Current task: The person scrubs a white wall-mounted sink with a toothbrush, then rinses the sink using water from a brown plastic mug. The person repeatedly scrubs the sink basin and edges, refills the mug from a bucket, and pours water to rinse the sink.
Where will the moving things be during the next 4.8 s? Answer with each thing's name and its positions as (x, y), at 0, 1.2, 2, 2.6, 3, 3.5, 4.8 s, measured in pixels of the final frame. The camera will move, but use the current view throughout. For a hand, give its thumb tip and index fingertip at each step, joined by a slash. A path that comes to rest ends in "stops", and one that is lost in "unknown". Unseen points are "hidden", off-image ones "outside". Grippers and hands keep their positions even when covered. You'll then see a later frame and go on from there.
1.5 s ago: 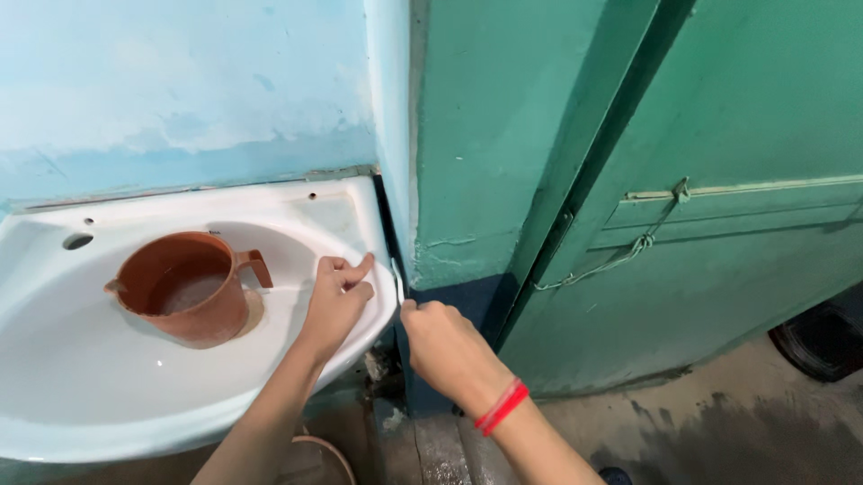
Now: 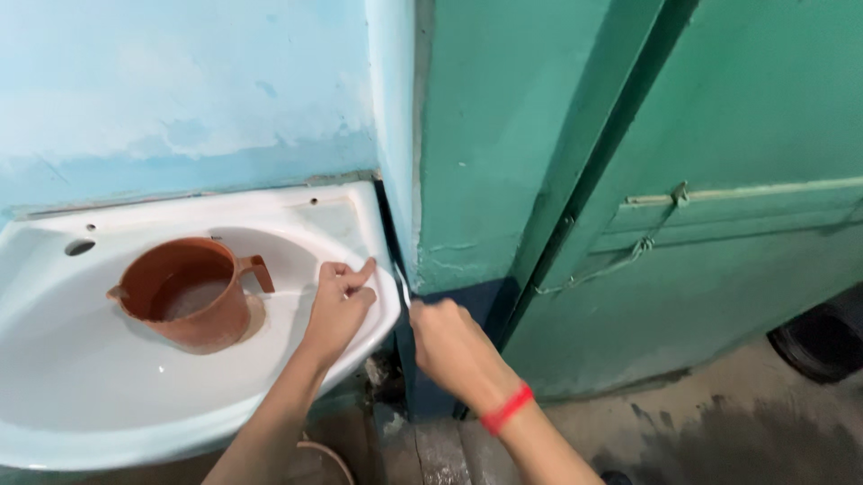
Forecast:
white toothbrush: (406, 292) (403, 284) (407, 282) (403, 285) (404, 275) (392, 247) (381, 244)
blue printed plastic wrapper: hidden hidden hidden (376, 210) (362, 169) (355, 172) (336, 201)
left hand: (370, 294)/(374, 263) (385, 254)/(388, 238) (380, 225)/(378, 228) (361, 195)/(366, 206) (338, 164)/(345, 167) (332, 166)/(341, 169) (307, 153)/(315, 157)
right hand: (425, 321)/(424, 323) (422, 322)/(422, 321) (431, 327)/(429, 317) (429, 329)/(424, 304) (426, 323)/(422, 297) (412, 308)/(412, 273) (386, 283)/(392, 260)

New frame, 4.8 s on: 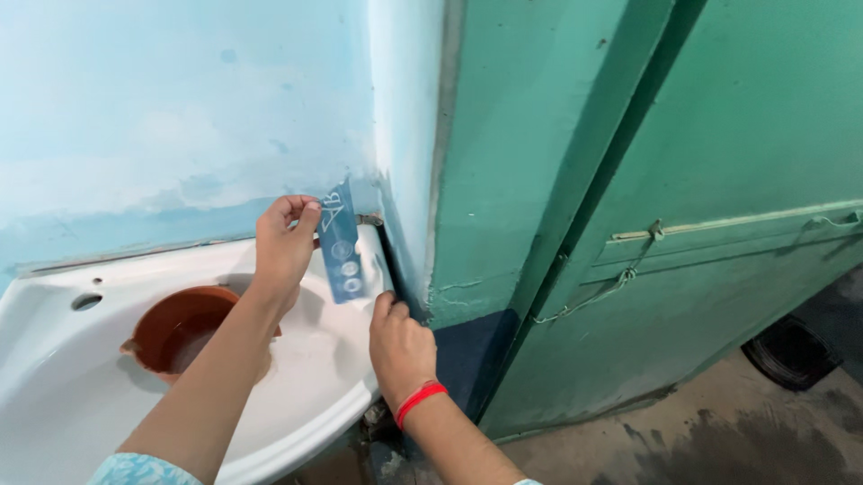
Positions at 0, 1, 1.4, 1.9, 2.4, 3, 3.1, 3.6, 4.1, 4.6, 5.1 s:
white toothbrush: (383, 283) (305, 282) (61, 348) outside outside (52, 333) (132, 298) (389, 289) (383, 263) (375, 258) (372, 260)
blue printed plastic wrapper: (340, 245) (89, 343) outside outside outside hidden hidden hidden hidden hidden hidden
left hand: (314, 204)/(320, 206) (28, 344)/(26, 341) outside outside outside outside (36, 358)/(34, 334) (318, 300)/(325, 273) (370, 272)/(369, 231) (366, 280)/(366, 226) (370, 276)/(347, 217)
right hand: (390, 320)/(394, 298) (307, 316)/(318, 301) (70, 376)/(71, 369) outside outside (46, 358)/(74, 345) (143, 320)/(164, 317) (385, 335)/(394, 311) (382, 311)/(387, 294) (378, 302)/(384, 279) (381, 311)/(385, 282)

